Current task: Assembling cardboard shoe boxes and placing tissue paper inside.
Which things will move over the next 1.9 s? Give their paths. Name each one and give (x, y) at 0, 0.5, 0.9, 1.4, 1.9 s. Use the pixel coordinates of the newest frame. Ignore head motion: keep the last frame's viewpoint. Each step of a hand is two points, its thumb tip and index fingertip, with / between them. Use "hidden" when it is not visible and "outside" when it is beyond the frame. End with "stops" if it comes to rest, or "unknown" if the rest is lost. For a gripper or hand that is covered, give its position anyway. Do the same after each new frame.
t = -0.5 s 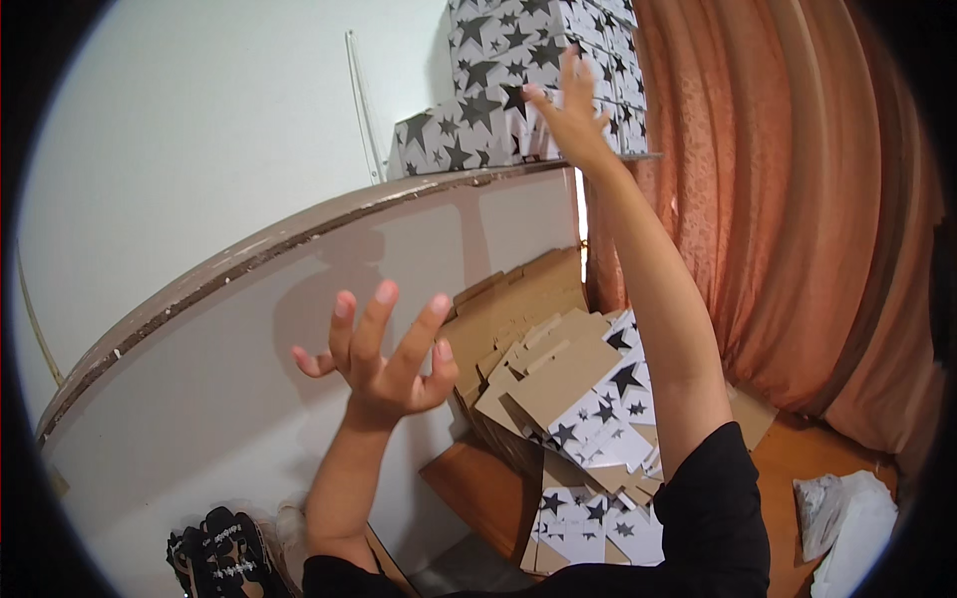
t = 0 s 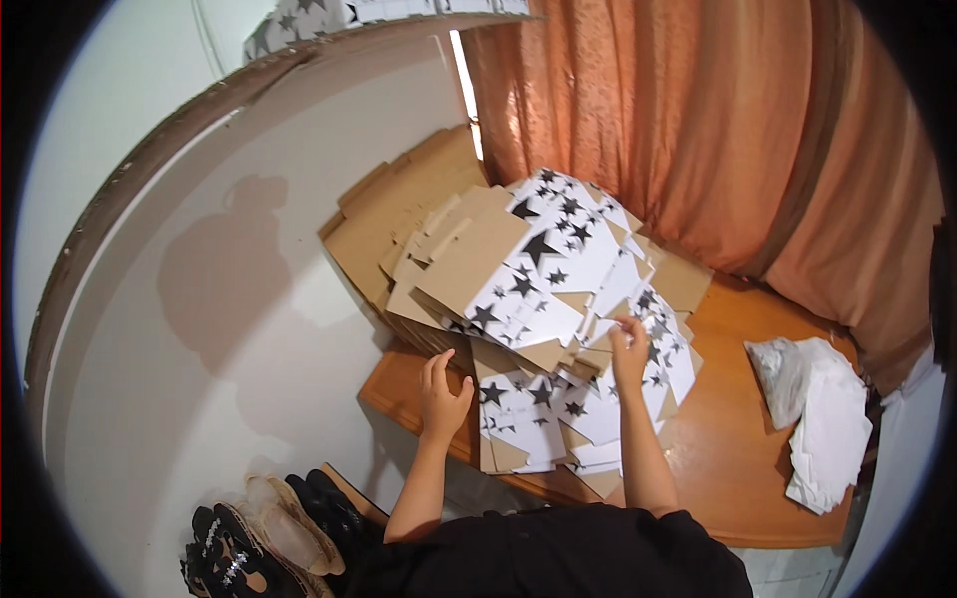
star-patterned cardboard shoe box blank: (523, 269) (523, 269) (536, 311) (622, 486) (719, 473)
left hand: (469, 378)/(453, 352) (530, 382)/(543, 358) (519, 383)/(520, 377) (512, 483)/(532, 458) (698, 455)/(706, 436)
right hand: (613, 332)/(619, 317) (615, 406)/(619, 394) (645, 450)/(649, 439) (768, 490)/(770, 465) (773, 492)/(762, 474)

